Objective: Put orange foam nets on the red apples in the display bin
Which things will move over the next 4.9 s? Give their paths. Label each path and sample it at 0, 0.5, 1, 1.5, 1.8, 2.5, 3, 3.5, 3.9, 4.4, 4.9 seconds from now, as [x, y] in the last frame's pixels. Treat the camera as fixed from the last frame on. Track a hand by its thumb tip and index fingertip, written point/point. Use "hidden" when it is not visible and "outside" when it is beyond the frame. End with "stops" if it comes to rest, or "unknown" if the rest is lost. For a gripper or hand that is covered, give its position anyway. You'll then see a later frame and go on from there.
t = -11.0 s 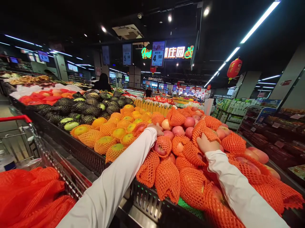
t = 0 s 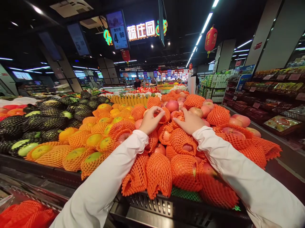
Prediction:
red apple in orange foam net: [152, 141] [149, 138] [148, 136] [122, 103] [129, 112] [133, 113] [135, 113] [136, 112] [132, 114] stops
left hand: [164, 112]/[163, 114] [158, 147]/[155, 133] [152, 143]/[157, 129] [132, 109]/[116, 91] [137, 117]/[125, 103] [140, 110]/[135, 107] [141, 110]/[137, 108] [136, 107]/[135, 107] [109, 139]/[109, 128] outside outside
right hand: [174, 117]/[181, 110] [157, 140]/[156, 134] [161, 143]/[161, 138] [160, 145]/[162, 140] [160, 145]/[162, 140] [159, 144]/[162, 141] [160, 144]/[163, 140] [162, 142]/[161, 137] stops

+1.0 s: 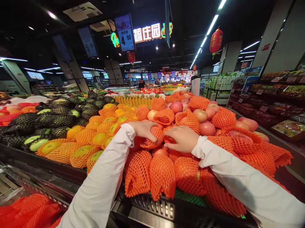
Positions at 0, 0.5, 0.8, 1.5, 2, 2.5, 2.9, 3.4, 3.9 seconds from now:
red apple in orange foam net: [152, 136] [128, 103] [134, 112] [138, 113] [140, 113] [140, 113] [137, 114] stops
left hand: [156, 144]/[161, 130] [137, 109]/[122, 91] [142, 117]/[130, 103] [145, 111]/[140, 107] [145, 110]/[142, 108] [141, 108]/[139, 107] [115, 138]/[115, 128] outside outside

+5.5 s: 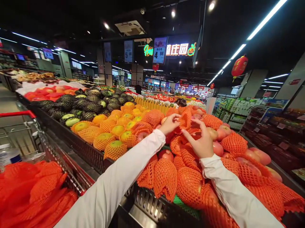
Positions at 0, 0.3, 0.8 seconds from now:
left hand: [182, 124]/[180, 118] [178, 120]/[175, 120] [174, 116]/[180, 115]
right hand: [183, 130]/[190, 121] [199, 126]/[201, 121] unknown

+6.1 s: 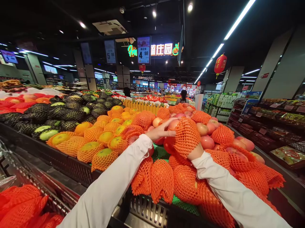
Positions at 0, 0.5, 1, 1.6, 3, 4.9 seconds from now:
orange foam net: [186, 136] [183, 134] [173, 121] [177, 126] [178, 124] [178, 120]
red apple: [174, 127] [176, 131] [171, 122] [175, 126] [176, 127] [177, 121]
left hand: [179, 134]/[182, 120] [179, 128]/[180, 121] [168, 115]/[170, 116] [175, 121]/[177, 119] [181, 132]/[175, 114] [182, 132]/[174, 106]

